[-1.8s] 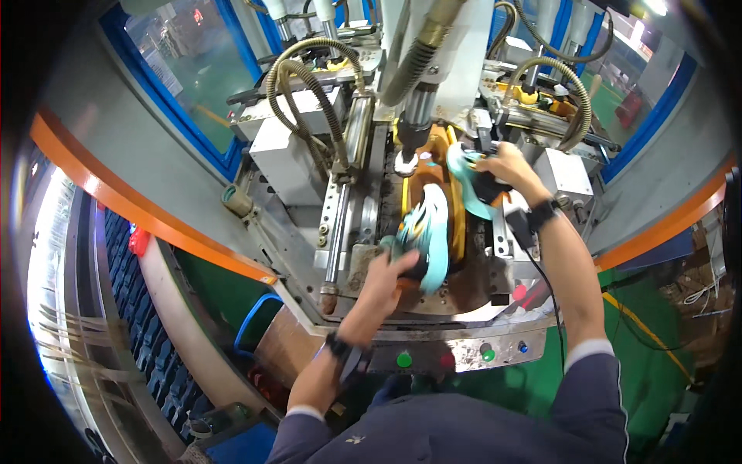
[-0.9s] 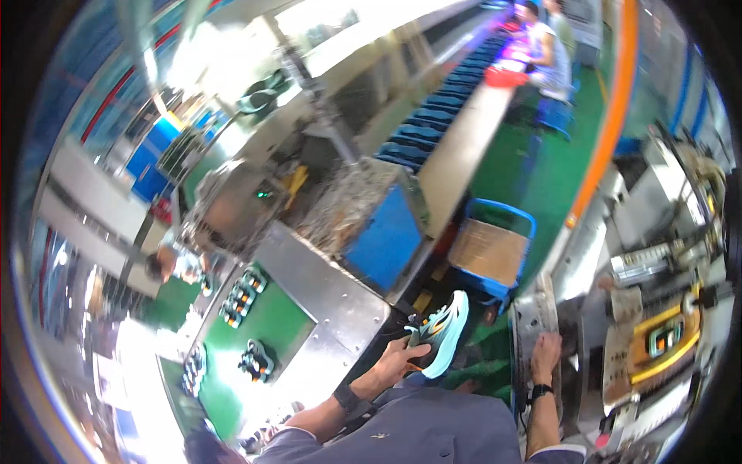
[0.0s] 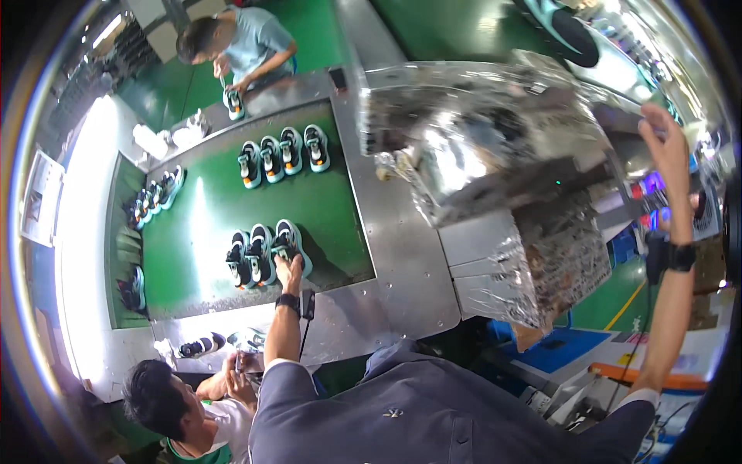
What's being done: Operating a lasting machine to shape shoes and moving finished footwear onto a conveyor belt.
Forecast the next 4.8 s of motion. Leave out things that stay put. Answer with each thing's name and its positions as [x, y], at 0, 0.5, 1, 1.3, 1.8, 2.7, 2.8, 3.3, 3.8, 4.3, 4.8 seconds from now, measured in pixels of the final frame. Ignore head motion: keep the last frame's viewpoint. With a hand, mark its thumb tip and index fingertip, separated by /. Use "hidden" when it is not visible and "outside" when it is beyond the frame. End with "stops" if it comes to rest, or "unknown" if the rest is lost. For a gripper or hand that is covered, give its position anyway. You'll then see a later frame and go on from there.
black and mint sneaker: [561, 30] [503, 5] [593, 160] [588, 394] outside outside outside outside outside outside hidden
black and mint sneaker: hidden hidden hidden hidden outside outside outside [575, 435] [520, 420] [362, 293] [298, 245]
left hand: [294, 258]/[282, 256] [291, 256]/[277, 253] [494, 297]/[511, 306] [574, 327]/[575, 360] outside outside outside [540, 417]/[544, 402] [485, 405]/[481, 397] [354, 291]/[349, 287] [312, 256]/[293, 258]
right hand: [642, 121]/[644, 106] [524, 18]/[529, 10] [655, 219]/[705, 211] [610, 399]/[636, 399] outside outside outside outside [512, 419]/[514, 417] [604, 370]/[609, 366] outside

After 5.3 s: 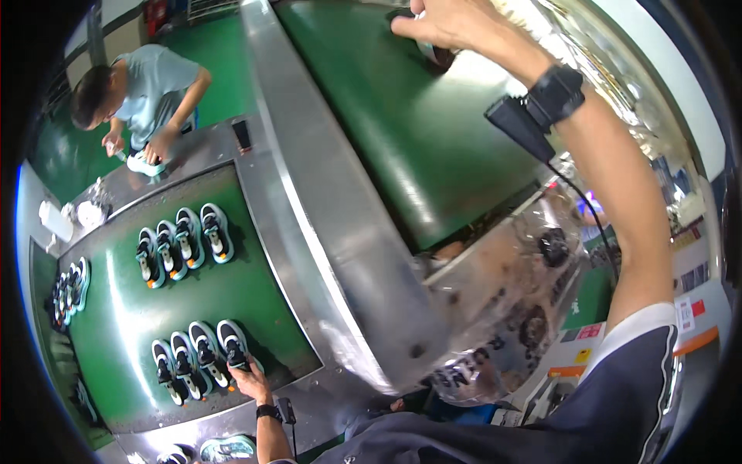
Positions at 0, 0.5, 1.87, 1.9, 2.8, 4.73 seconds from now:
black and mint sneaker: [235, 348] [256, 356] hidden hidden hidden [287, 411]
black and mint sneaker: [431, 41] [546, 60] outside outside [552, 462] hidden
black and mint sneaker: hidden hidden outside outside [542, 418] [237, 361]
left hand: [249, 359]/[229, 360] [285, 360]/[265, 351] outside/[547, 460] outside/[548, 458] [549, 433]/[547, 421] [446, 416]/[455, 384]
right hand: [406, 27]/[443, 23] [604, 73]/[589, 62] outside outside [550, 463]/outside [543, 292]/[540, 292]

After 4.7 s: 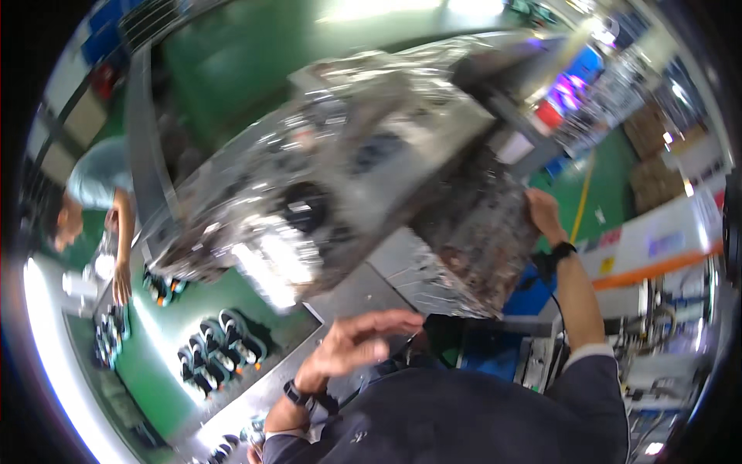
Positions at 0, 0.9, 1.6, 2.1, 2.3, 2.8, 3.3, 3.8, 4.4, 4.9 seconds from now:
black and mint sneaker: hidden [664, 124] [664, 124] [664, 124] [664, 124] [664, 124] [664, 124] [586, 51] outside [656, 156]
left hand: [382, 346]/[406, 310] [682, 399]/[691, 362] [682, 375]/[683, 350] [675, 391]/[676, 369] [672, 392]/[674, 372] [680, 398]/[685, 373] [692, 382]/[696, 345] [492, 23]/outside [438, 3]/outside [569, 154]/[559, 84]
right hand: [529, 195]/[527, 197] [509, 185]/[508, 195] [504, 187]/[505, 194] [507, 187]/[507, 197] [504, 189]/[505, 196] [509, 185]/[508, 194] [508, 189]/[507, 195] [512, 198]/[515, 201] [505, 200]/[509, 199] [509, 194]/[512, 197]

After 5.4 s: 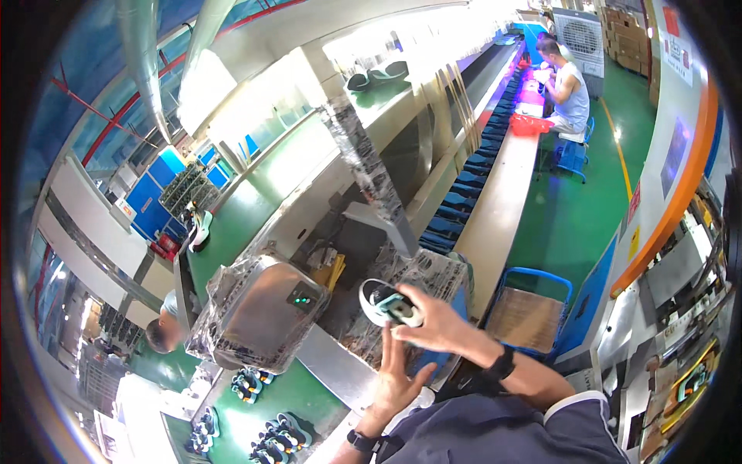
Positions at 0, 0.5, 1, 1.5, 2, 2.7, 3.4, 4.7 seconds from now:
black and mint sneaker: [391, 305] [393, 307] [468, 346] hidden hidden hidden hidden [558, 411]
left hand: [430, 364]/[399, 329] [410, 353]/[398, 332] [444, 376]/[428, 334] [664, 409]/[664, 396] unknown
right hand: [394, 336]/[398, 288] [405, 314]/[410, 281] [474, 363]/[498, 337] unknown

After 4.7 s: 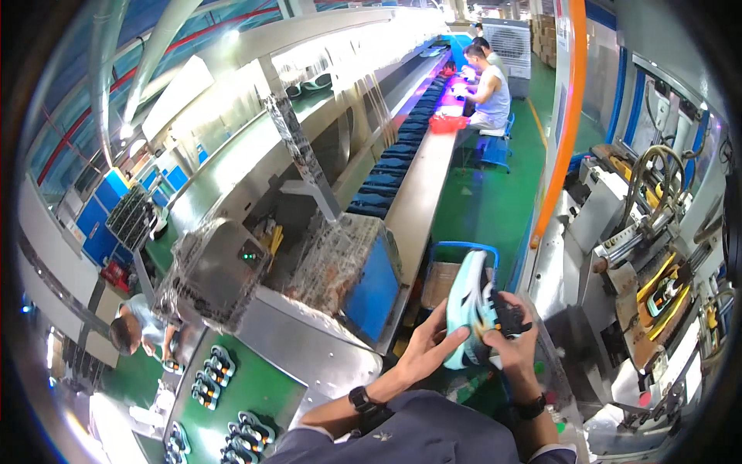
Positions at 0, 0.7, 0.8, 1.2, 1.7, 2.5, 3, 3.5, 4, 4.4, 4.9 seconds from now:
black and mint sneaker: [483, 313] [476, 321] [487, 333] [549, 384] [591, 453] [660, 428] [647, 318] [651, 313] [651, 313] hidden hidden
black and mint sneaker: hidden hidden hidden hidden [687, 362] [650, 318] [565, 301] [479, 349] [369, 399] [288, 412] [268, 416]
left hand: [466, 331]/[458, 298] [401, 311]/[423, 277] [351, 323]/[416, 288] unknown
right hand: [486, 334]/[502, 297] [477, 337]/[494, 318] [490, 349]/[504, 332] [547, 404]/[566, 385] outside/[596, 461] unknown

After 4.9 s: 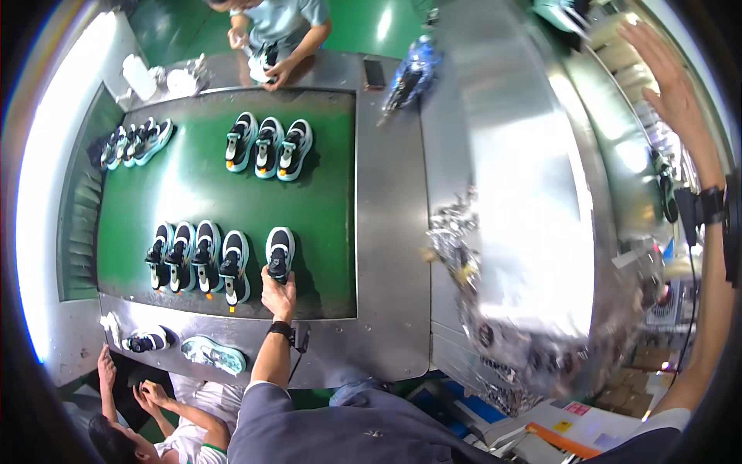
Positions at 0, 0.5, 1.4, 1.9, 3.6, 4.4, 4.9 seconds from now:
black and mint sneaker: [562, 16] [597, 36] [569, 459] outside outside hidden hidden
black and mint sneaker: hidden hidden hidden outside outside [356, 304] [318, 157]
left hand: [296, 271]/[275, 261] [288, 270]/[268, 266] outside/[550, 441] outside outside/[443, 457] [349, 294]/[346, 291] [329, 162]/[319, 157]
right hand: [657, 87]/[638, 38] [603, 54]/[605, 34] outside outside [451, 463]/[454, 462] [617, 398]/[620, 391] [683, 204]/[693, 187]

